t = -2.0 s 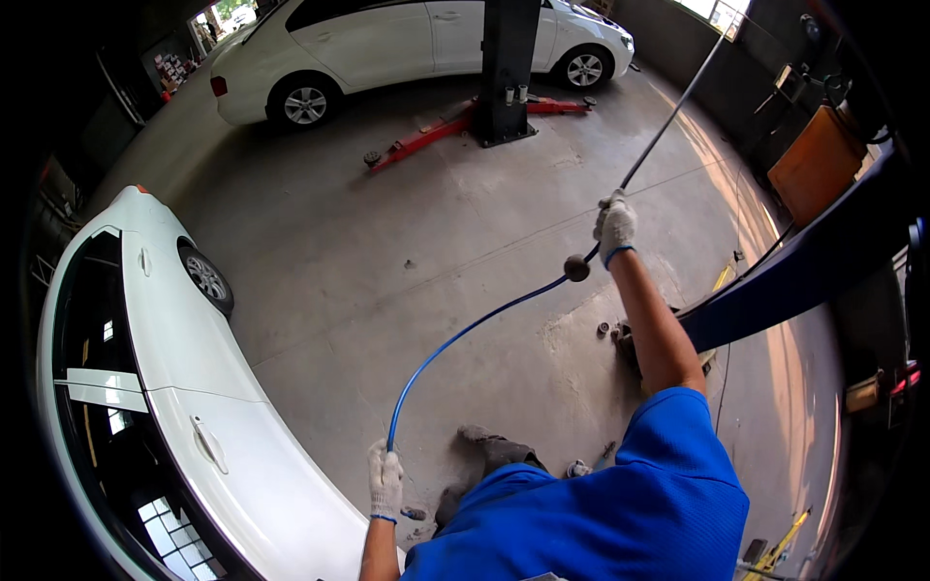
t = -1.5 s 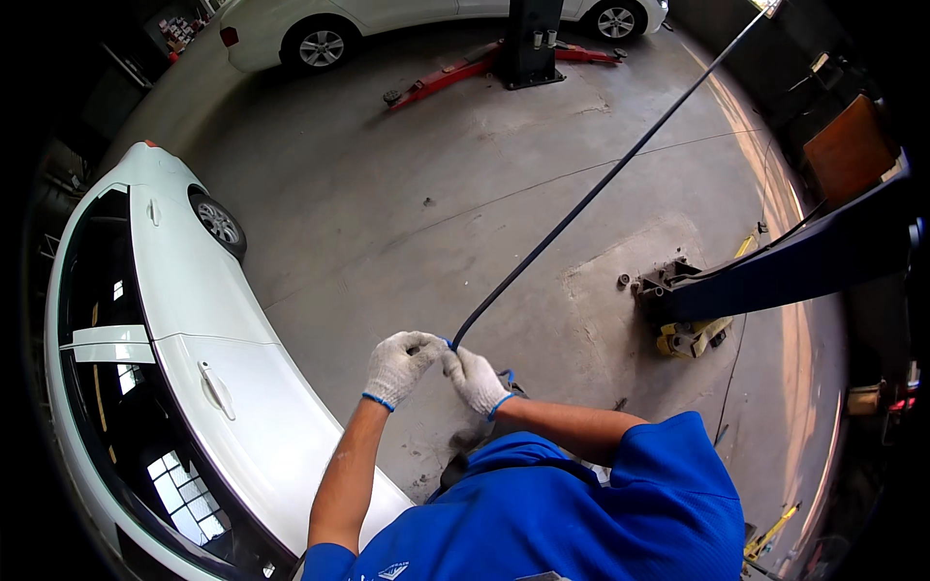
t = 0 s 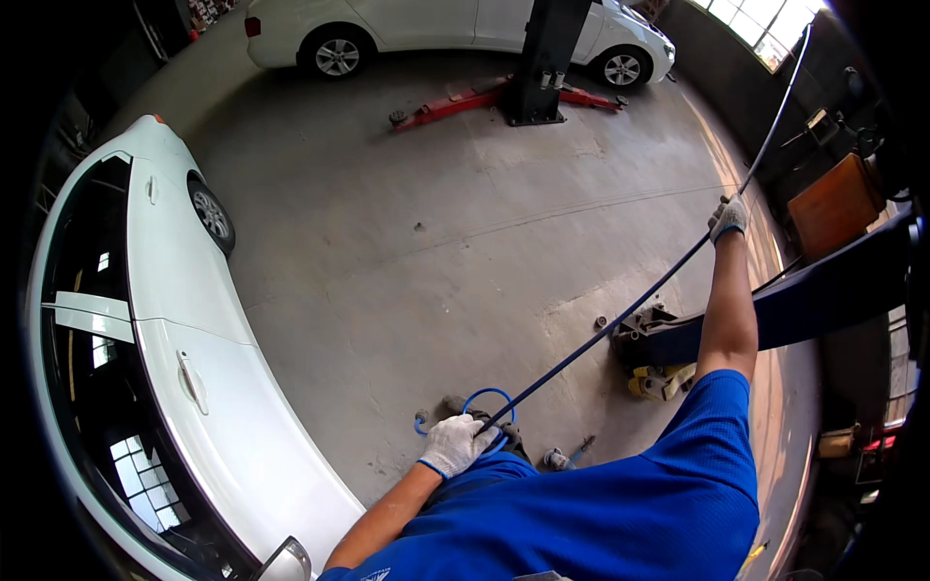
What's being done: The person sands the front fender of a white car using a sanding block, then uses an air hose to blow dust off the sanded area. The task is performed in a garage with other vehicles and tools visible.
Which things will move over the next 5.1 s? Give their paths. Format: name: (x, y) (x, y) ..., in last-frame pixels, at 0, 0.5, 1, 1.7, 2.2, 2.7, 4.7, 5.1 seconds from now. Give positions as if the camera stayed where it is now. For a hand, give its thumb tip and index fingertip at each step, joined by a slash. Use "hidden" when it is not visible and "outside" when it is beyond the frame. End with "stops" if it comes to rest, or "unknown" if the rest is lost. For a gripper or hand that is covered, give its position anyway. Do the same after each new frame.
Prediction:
blue air hose: (603, 333) (576, 311) (535, 302) (605, 305) (591, 338) (528, 338) (360, 456) (383, 519)
left hand: (495, 432)/(478, 434) (435, 411)/(425, 408) (472, 373)/(452, 377) (506, 405)/(491, 410) (485, 414)/(476, 408) (474, 389)/(452, 363) (428, 466)/(422, 464) (399, 538)/(386, 537)
right hand: (737, 194)/(721, 196) (533, 342)/(516, 358) (402, 421)/(406, 422) (716, 187)/(700, 197) (678, 231)/(664, 240) (389, 459)/(396, 458) (317, 448)/(320, 458) (409, 533)/(401, 536)

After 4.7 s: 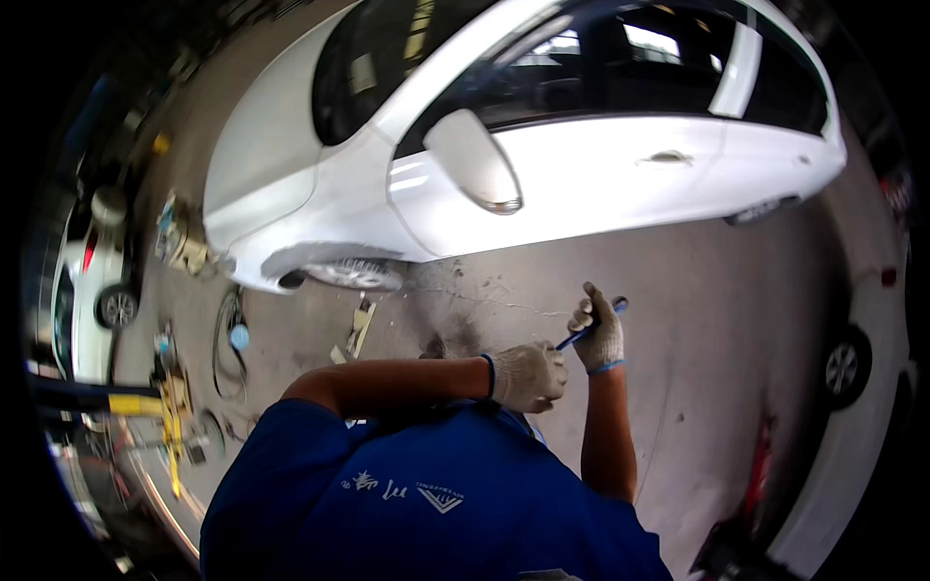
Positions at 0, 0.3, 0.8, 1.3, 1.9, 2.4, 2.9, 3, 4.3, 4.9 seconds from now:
blue air hose: (578, 336) (509, 331) (389, 356) (336, 348) (350, 361) (403, 372) (430, 346) (429, 361) (429, 370) (424, 368)
left hand: (545, 401)/(546, 394) (487, 342)/(488, 324) (376, 352)/(381, 345) (353, 362)/(352, 345) (293, 309)/(335, 302) (339, 322)/(372, 311) (372, 448)/(376, 456) (369, 458)/(374, 463) (401, 401)/(403, 399) (381, 426)/(377, 422)
right hand: (598, 291)/(585, 286) (471, 337)/(469, 324) (384, 380)/(387, 337) (317, 322)/(310, 319) (338, 307)/(340, 317) (410, 267)/(413, 282) (443, 284)/(445, 296) (449, 295)/(451, 306) (441, 304)/(445, 315) (434, 306)/(437, 319)

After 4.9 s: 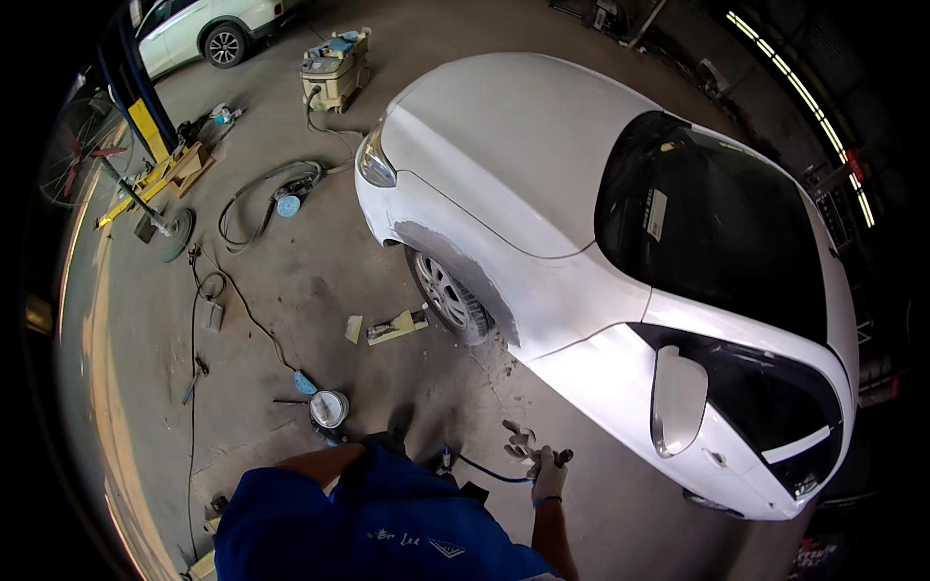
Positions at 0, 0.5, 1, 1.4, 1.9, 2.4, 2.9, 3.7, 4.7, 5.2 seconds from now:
blue air hose: (491, 474) (519, 457) (541, 479) (497, 474) (487, 482) (541, 518) (515, 497) (511, 461) (534, 450) (427, 422)
small metal air blow nozzle: hidden (324, 413) (493, 428) (503, 422) (516, 412) (532, 400) hidden hidden hidden hidden
left hand: (388, 462)/(383, 452) (321, 415)/(321, 419) (506, 441)/(513, 436) (537, 438)/(529, 436) (539, 446)/(542, 427) (516, 427)/(537, 423) (496, 468)/(502, 463) (500, 423)/(503, 404) (521, 441)/(535, 436) (449, 374)/(472, 381)
right hand: (547, 446)/(537, 454) (572, 434)/(561, 441) (592, 448)/(578, 448) (532, 445)/(515, 437) (530, 440)/(517, 437) (561, 440)/(543, 449) (517, 460)/(508, 471) (503, 459)/(507, 457) (525, 443)/(524, 434) (418, 421)/(425, 415)

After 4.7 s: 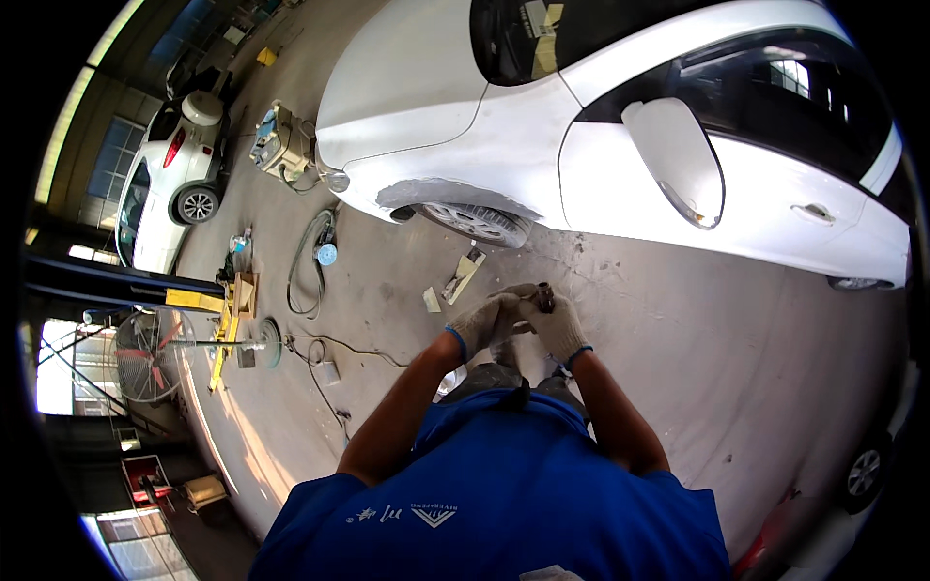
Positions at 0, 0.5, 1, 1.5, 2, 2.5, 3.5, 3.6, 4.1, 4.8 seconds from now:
blue air hose: (545, 301) (430, 328) (368, 310) (344, 255) (334, 229) (343, 288) (415, 427) (417, 426) (341, 385) (330, 342)
small metal air blow nozzle: hidden hidden hidden hidden hidden hidden (341, 242) (341, 246) (307, 226) (309, 217)
left hand: (511, 297)/(535, 286) (428, 277)/(459, 272) (389, 260)/(403, 259) (406, 290)/(410, 284) (386, 273)/(391, 276) (366, 242)/(366, 253) (352, 233)/(357, 231) (348, 241)/(353, 238) (308, 202)/(325, 206) (303, 224)/(309, 211)
right hand: (525, 298)/(525, 290) (418, 331)/(429, 323) (362, 317)/(365, 317) (335, 264)/(347, 260) (328, 235)/(334, 237) (335, 216)/(340, 215) (343, 264)/(349, 261) (345, 264)/(352, 262) (316, 241)/(327, 239) (316, 241)/(325, 241)

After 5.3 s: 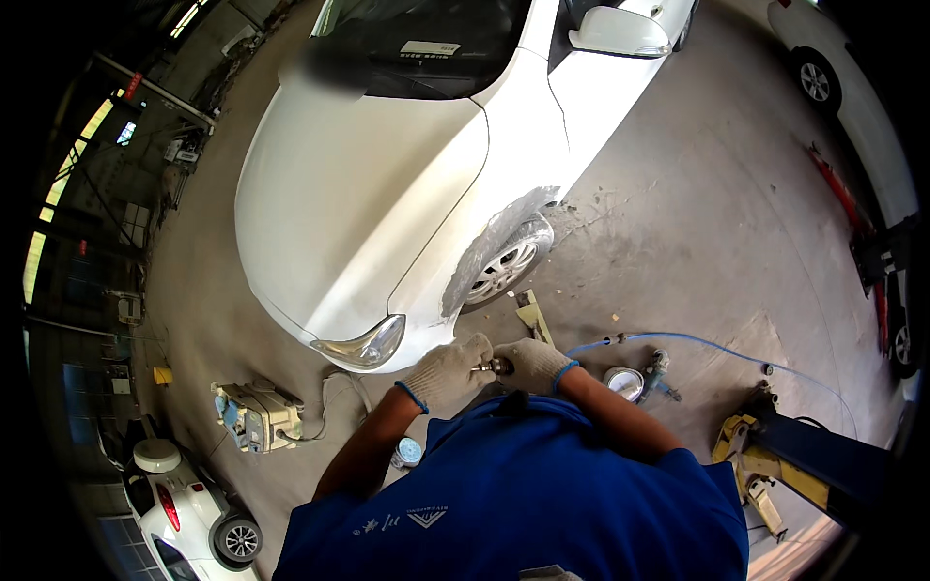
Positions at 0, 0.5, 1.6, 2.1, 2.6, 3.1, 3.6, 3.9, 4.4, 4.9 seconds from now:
blue air hose: (654, 336) (675, 334) (741, 363) (722, 362) (712, 358) (705, 361) (689, 364) (667, 367) (663, 374) (633, 367)
small metal air blow nozzle: (482, 367) (476, 357) (466, 355) (470, 364) (487, 375) (488, 366) (476, 381) (502, 360) (518, 366) (510, 378)
left hand: (489, 372)/(483, 350) (494, 358)/(494, 310) (415, 316)/(415, 327) (396, 336)/(402, 335) (399, 336)/(400, 353) (385, 325)/(386, 343) (484, 370)/(475, 342) (517, 383)/(517, 356) (515, 363)/(520, 351) (507, 390)/(506, 383)
right hand: (499, 372)/(505, 367) (502, 375)/(497, 363) (473, 368)/(487, 361) (477, 375)/(490, 367) (495, 385)/(506, 377) (497, 376)/(506, 366) (482, 388)/(473, 375) (493, 375)/(489, 358) (504, 372)/(497, 358) (606, 286)/(604, 285)

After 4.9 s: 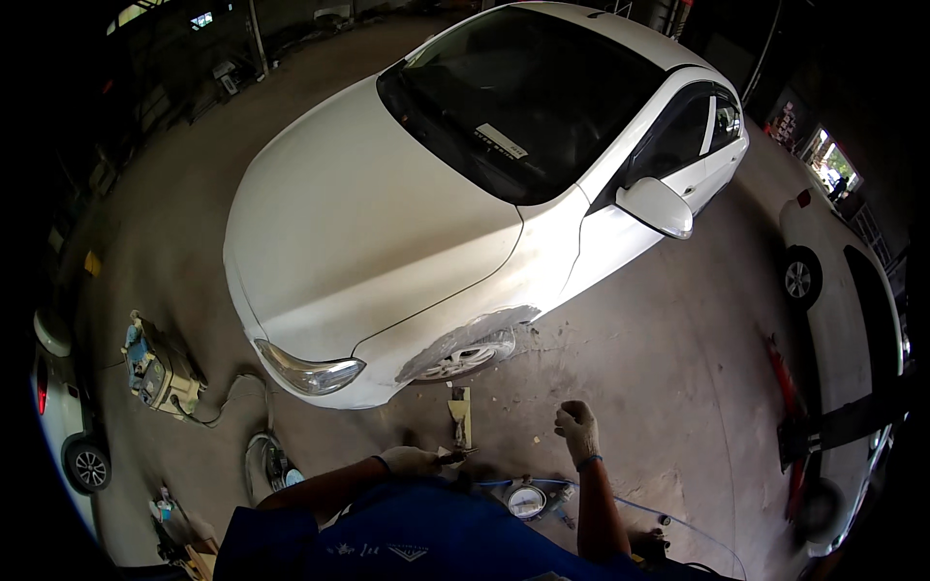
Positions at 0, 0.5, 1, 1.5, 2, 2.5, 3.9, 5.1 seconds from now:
blue air hose: (559, 482) (548, 482) (546, 480) (546, 481) (546, 481) (526, 465) (540, 473) (550, 480)
small metal air blow nozzle: (445, 459) (442, 466) (446, 466) (443, 466) (444, 464) (445, 446) (425, 454) (418, 453)
left hand: (439, 468)/(438, 462) (438, 475)/(439, 468) (440, 476)/(442, 469) (441, 475)/(440, 469) (440, 475)/(433, 468) (442, 452)/(442, 446) (424, 461)/(419, 455) (413, 459)/(412, 454)
right hand: (562, 410)/(559, 408) (550, 422)/(554, 426) (560, 406)/(558, 421) (546, 425)/(543, 432) (525, 453)/(524, 454) (517, 478)/(516, 475) (495, 481)/(493, 481) (511, 469)/(513, 471)

